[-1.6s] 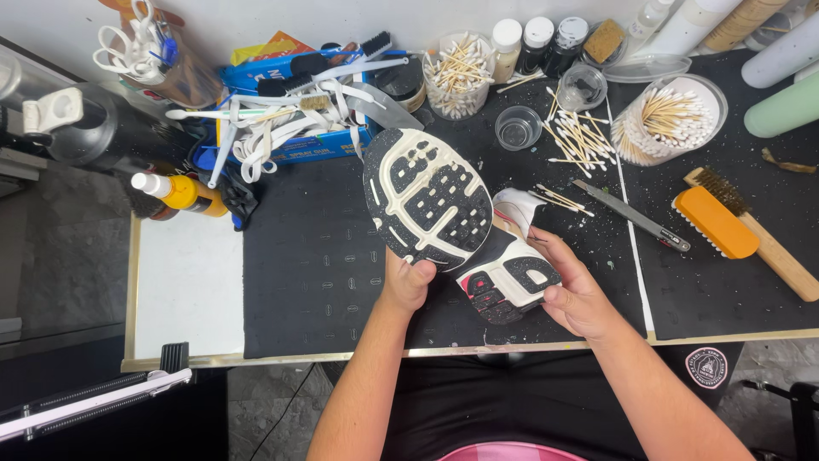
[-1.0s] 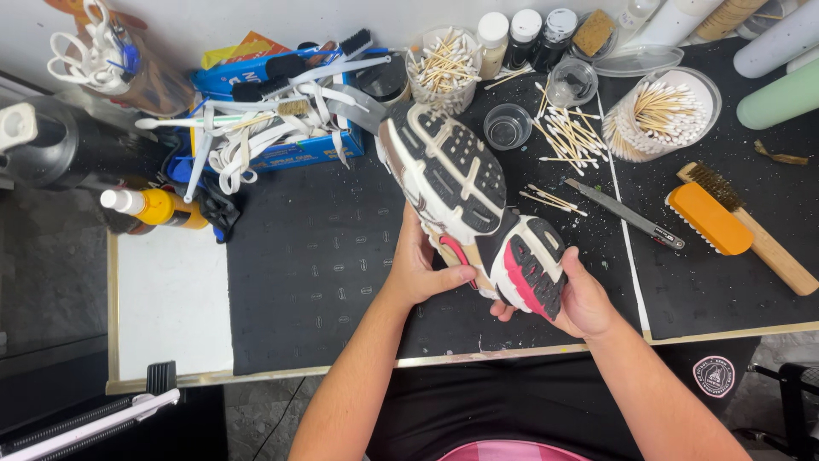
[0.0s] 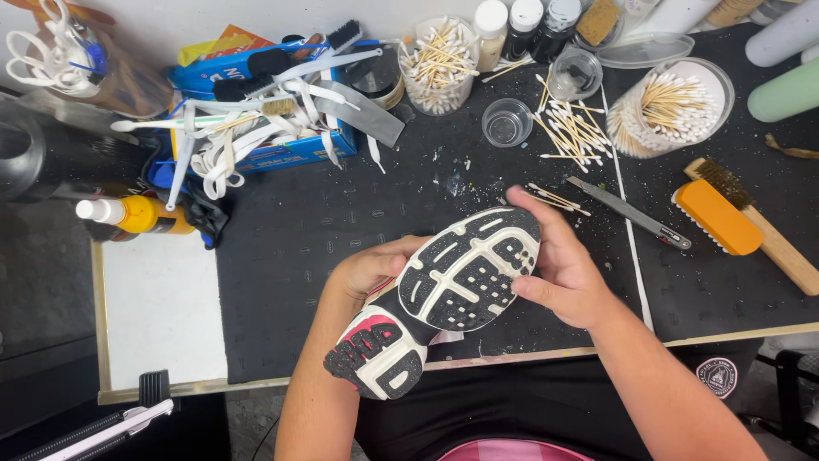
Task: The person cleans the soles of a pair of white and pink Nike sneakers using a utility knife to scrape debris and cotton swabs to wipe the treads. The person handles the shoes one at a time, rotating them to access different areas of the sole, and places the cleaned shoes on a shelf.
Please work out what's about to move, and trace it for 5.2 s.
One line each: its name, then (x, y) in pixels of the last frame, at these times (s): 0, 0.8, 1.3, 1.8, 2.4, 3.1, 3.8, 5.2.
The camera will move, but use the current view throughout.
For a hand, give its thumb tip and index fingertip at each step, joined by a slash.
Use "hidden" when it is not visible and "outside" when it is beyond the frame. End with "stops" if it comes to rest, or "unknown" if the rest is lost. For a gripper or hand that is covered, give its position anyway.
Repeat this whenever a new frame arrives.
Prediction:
white and pink Nike sneaker: (435, 295) (437, 269) (424, 266) (404, 255) (408, 255) (403, 258) (396, 260) (397, 256)
wooden cotton swab: hidden hidden hidden hidden (558, 156) (510, 115) (469, 236) (506, 160)
left hand: (396, 261)/(464, 253) (379, 290)/(423, 206) (450, 304)/(458, 202) (424, 301)/(410, 194) (430, 298)/(402, 208) (428, 300)/(401, 206) (424, 298)/(394, 205) (425, 298)/(391, 204)
right hand: (516, 285)/(519, 193) (530, 290)/(531, 195) (520, 260)/(527, 197) (578, 178)/(577, 165) (565, 164)/(569, 159) (518, 125)/(512, 117) (470, 249)/(471, 239) (505, 165)/(505, 162)

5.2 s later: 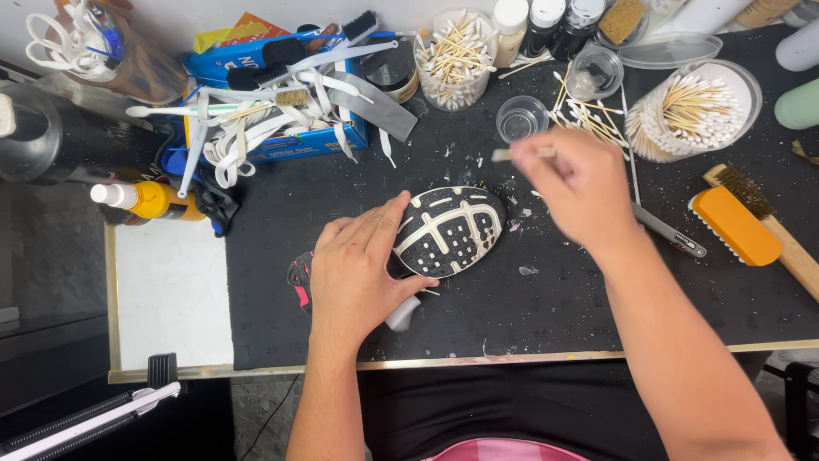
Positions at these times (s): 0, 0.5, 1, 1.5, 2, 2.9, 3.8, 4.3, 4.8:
white and pink Nike sneaker: (407, 246) (406, 246) (405, 242) (404, 244) (401, 247) (406, 247) (351, 185) (419, 222) (428, 230)
wooden cotton swab: (522, 154) (505, 213) (511, 209) (437, 221) (445, 217) (501, 236) (511, 235) stops
left hand: (433, 289)/(404, 193) (432, 290)/(406, 191) (433, 288)/(403, 191) (429, 289)/(403, 193) (430, 290)/(366, 170) (428, 290)/(388, 177) (333, 233)/(360, 175) (386, 241)/(419, 196) (381, 242)/(428, 186)
right hand: (521, 159)/(521, 155) (497, 218)/(493, 211) (501, 214)/(500, 207) (441, 233)/(436, 222) (442, 228)/(441, 218) (504, 244)/(507, 238) (504, 273)/(513, 243) (538, 309)/(534, 295) (495, 360)/(495, 296)

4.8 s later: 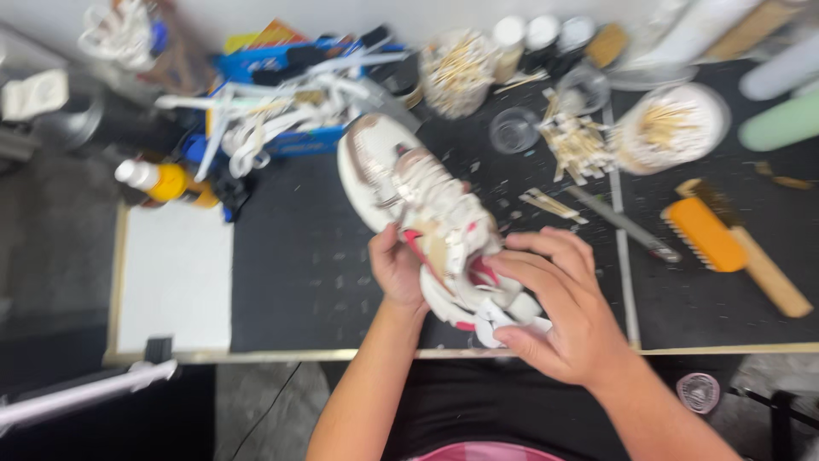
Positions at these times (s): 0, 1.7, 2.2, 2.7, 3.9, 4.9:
white and pink Nike sneaker: (433, 220) outside outside outside outside hidden
left hand: (389, 228)/(434, 181) outside outside outside (439, 231)/(439, 215) (432, 250)/(432, 182)

